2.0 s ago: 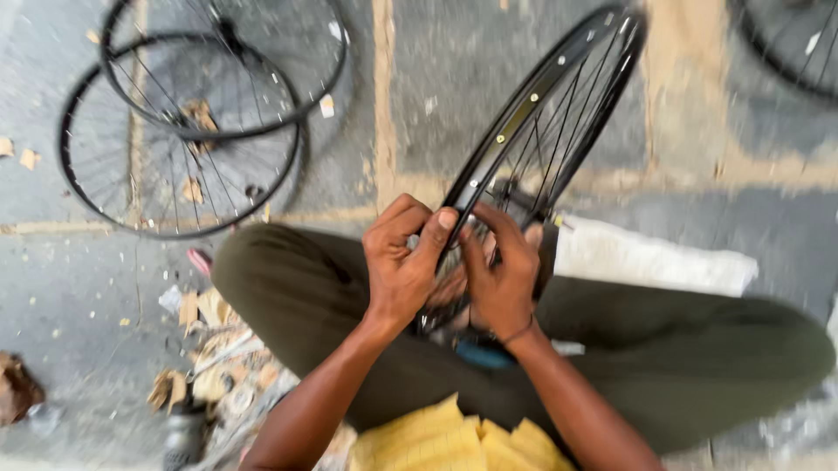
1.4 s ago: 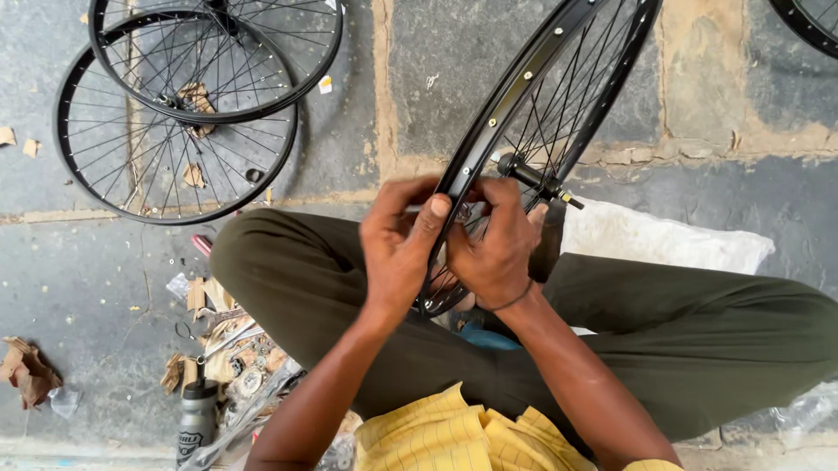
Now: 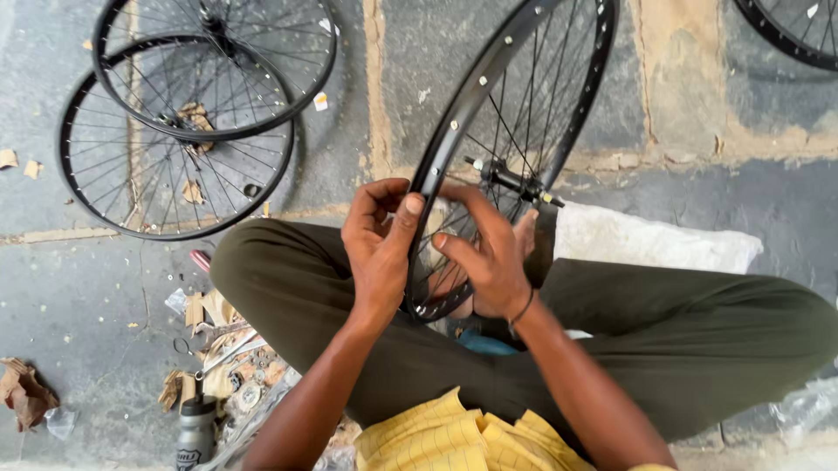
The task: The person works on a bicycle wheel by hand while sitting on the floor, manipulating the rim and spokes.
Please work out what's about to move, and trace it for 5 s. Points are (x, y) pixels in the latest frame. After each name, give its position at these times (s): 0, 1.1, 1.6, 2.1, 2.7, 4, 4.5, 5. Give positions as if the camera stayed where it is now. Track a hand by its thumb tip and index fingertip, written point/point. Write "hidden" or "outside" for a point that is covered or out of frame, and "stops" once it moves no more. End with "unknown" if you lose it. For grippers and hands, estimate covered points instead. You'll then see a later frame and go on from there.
black spoked bicycle wheel: (513, 150) (526, 136) (528, 148) (530, 142) (524, 144) (513, 158) stops
small round metal spoke wrench: (439, 209) (448, 231) (450, 226) (454, 221) (452, 210) hidden (427, 216) (437, 211)
left hand: (413, 199)/(406, 188) (419, 212)/(416, 230) (430, 223)/(431, 230) (437, 216)/(443, 220) (419, 204)/(424, 221) (401, 204)/(394, 217) (403, 201)/(399, 203) (413, 206)/(416, 192)
right hand: (442, 242)/(441, 196) (462, 239)/(449, 217) (448, 240)/(456, 230) (454, 244)/(460, 235) (443, 239)/(454, 222) (436, 198)/(421, 195) (409, 230)/(410, 203) (430, 223)/(438, 193)

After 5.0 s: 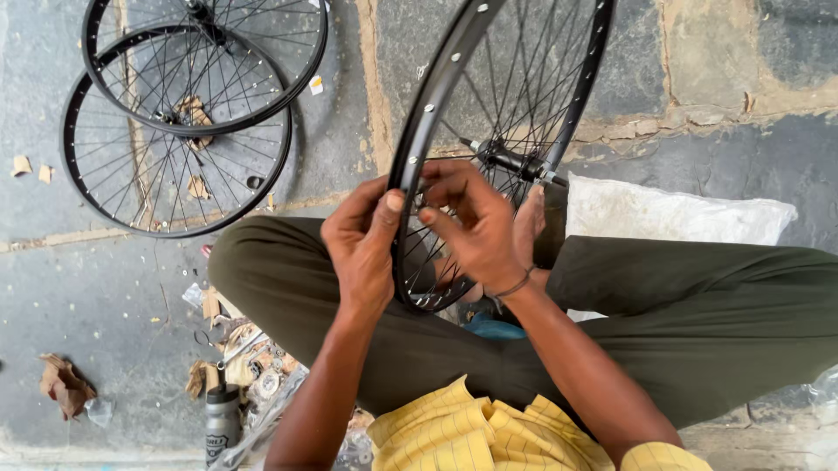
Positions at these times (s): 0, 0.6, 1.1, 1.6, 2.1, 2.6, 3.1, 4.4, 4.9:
black spoked bicycle wheel: (504, 136) (509, 133) (493, 109) (470, 121) (473, 107) (462, 108) (517, 114) (530, 113) (521, 119)
small round metal spoke wrench: (424, 199) (446, 223) (442, 207) (455, 195) (468, 183) (480, 171) (476, 207) hidden (472, 197)
left hand: (397, 195)/(401, 180) (380, 163)/(409, 172) (408, 202)/(407, 208) (422, 192)/(437, 177) (430, 182)/(437, 171) (415, 141)/(412, 166) (432, 190)/(428, 192) (451, 195)/(443, 189) (437, 192)/(430, 188)
right hand: (418, 211)/(424, 180) (427, 217)/(438, 196) (441, 225)/(433, 188) (440, 204)/(451, 179) (449, 210)/(453, 195) (475, 184)/(490, 166) (473, 205)/(473, 186) (468, 188)/(487, 180) (451, 189)/(469, 180)

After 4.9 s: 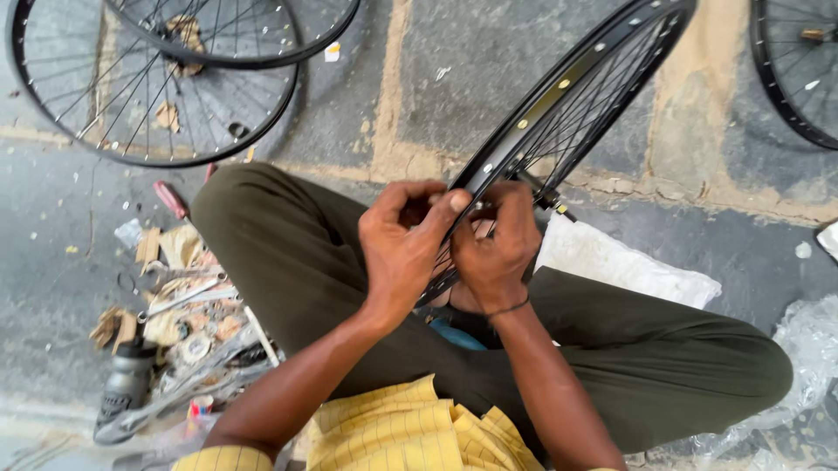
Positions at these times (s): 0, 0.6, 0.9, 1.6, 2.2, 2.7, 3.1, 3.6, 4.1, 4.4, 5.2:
small round metal spoke wrench: (479, 209) (494, 217) (474, 218) (476, 219) (477, 220) (482, 227) (477, 210) hidden hidden hidden (479, 212)
left hand: (456, 197)/(443, 190) (464, 201)/(444, 218) (438, 201)/(427, 213) (440, 212)/(433, 225) (453, 218)/(458, 224) (465, 219)/(468, 210) (456, 172)/(437, 189) (438, 179)/(428, 185) (455, 177)/(446, 169) (458, 181)/(450, 168) (471, 188)/(471, 180)
right hand: (459, 196)/(482, 193) (487, 224)/(504, 208) (473, 231)/(472, 201) (463, 243)/(459, 208) (467, 219)/(493, 208) (463, 241)/(481, 232) (475, 217)/(477, 204) (457, 219)/(450, 176) (459, 194)/(494, 164) (460, 204)/(491, 179) (463, 226)/(482, 207)

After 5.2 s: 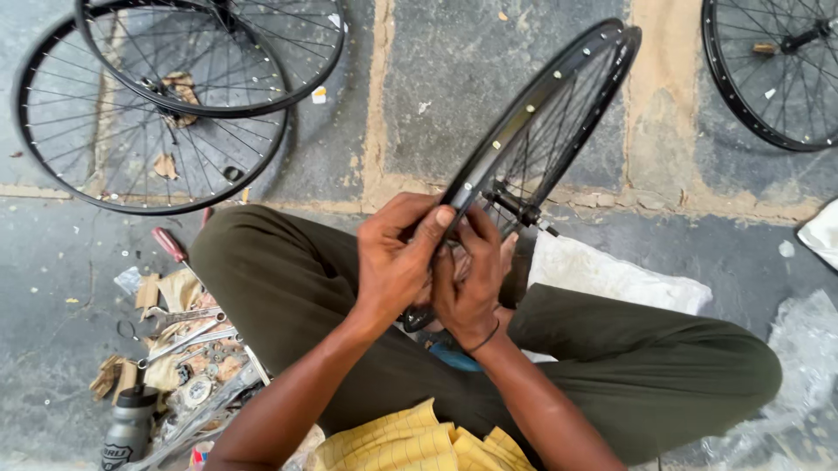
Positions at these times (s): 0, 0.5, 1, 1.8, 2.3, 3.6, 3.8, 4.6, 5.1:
black spoked bicycle wheel: (521, 177) (529, 179) (508, 172) (507, 188) (511, 183) (525, 174) (524, 165) (529, 171) (514, 160)
small round metal spoke wrench: (458, 233) (471, 235) (446, 227) (458, 231) (463, 233) hidden hidden (456, 233) (468, 214)
left hand: (446, 209)/(449, 203) (449, 222)/(431, 243) (424, 198)/(417, 203) (439, 222)/(448, 214) (447, 219)/(444, 222) (437, 238)/(443, 226) (433, 225)/(432, 209) (438, 228)/(438, 214) (422, 180)/(417, 201)
right hand: (445, 247)/(460, 228) (465, 258)/(473, 220) (434, 244)/(440, 202) (449, 225)/(472, 208) (450, 245)/(469, 219) (443, 268)/(457, 258) (443, 248)/(462, 221) (445, 252)/(459, 241) (465, 231)/(476, 218)

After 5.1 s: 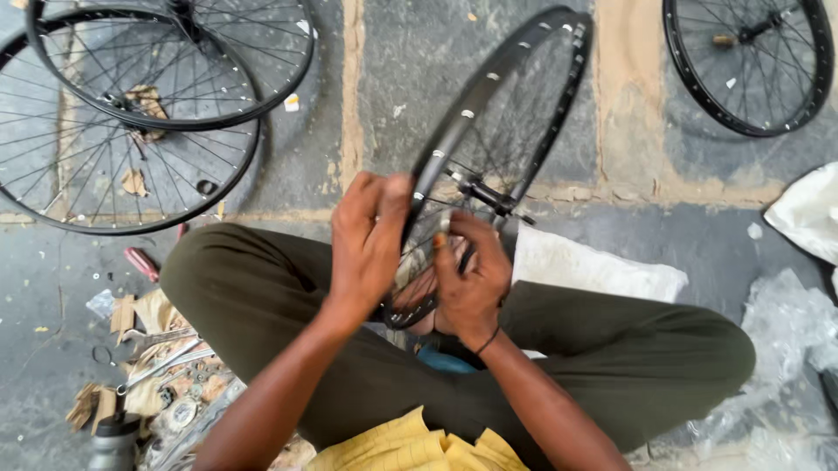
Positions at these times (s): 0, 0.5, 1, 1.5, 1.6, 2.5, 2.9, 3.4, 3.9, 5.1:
black spoked bicycle wheel: (487, 167) (503, 195) (503, 192) (503, 188) (500, 191) (485, 185) stops
small round metal spoke wrench: (445, 221) (443, 256) (441, 263) (442, 258) (442, 256) (451, 235) (419, 238) hidden hidden (425, 243)
left hand: (398, 190)/(395, 210) (415, 247)/(409, 259) (422, 259)/(421, 257) (425, 247)/(429, 241) (422, 254)/(426, 247) (413, 203)/(394, 229) (398, 221)/(389, 231) (413, 235)/(417, 223) (413, 230)/(412, 216) (407, 233)/(407, 237)
right hand: (443, 239)/(454, 225) (446, 277)/(441, 247) (435, 269)/(446, 242) (429, 271)/(454, 238) (432, 260)/(448, 243) (445, 248)/(457, 235) (418, 255)/(409, 218) (416, 244)/(435, 221) (419, 260)/(432, 255) (416, 254)/(431, 222)

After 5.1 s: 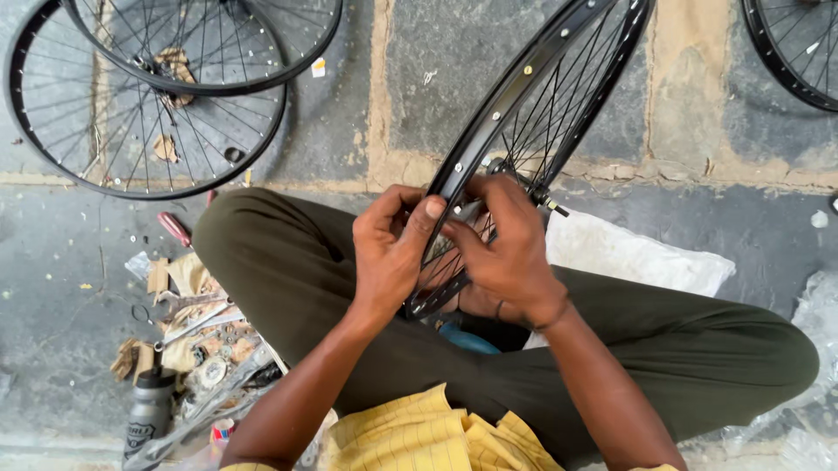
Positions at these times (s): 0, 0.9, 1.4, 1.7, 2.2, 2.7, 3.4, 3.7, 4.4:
small round metal spoke wrench: (457, 211) (471, 211) (480, 211) (496, 179) (472, 200) (449, 220) (460, 222) hidden hidden
left hand: (437, 199)/(437, 203) (438, 194)/(446, 194) (455, 198)/(446, 188) (466, 148)/(439, 178) (438, 223)/(433, 220) (429, 214)/(420, 193) (438, 221)/(442, 207) (434, 210)/(421, 204) (448, 213)/(442, 207)
right hand: (447, 223)/(464, 188) (449, 219)/(458, 199) (470, 196)/(480, 188) (496, 188)/(502, 174) (449, 249)/(453, 217) (446, 237)/(452, 203) (448, 227)/(465, 206) (456, 215)/(466, 207) (447, 245)/(463, 225)

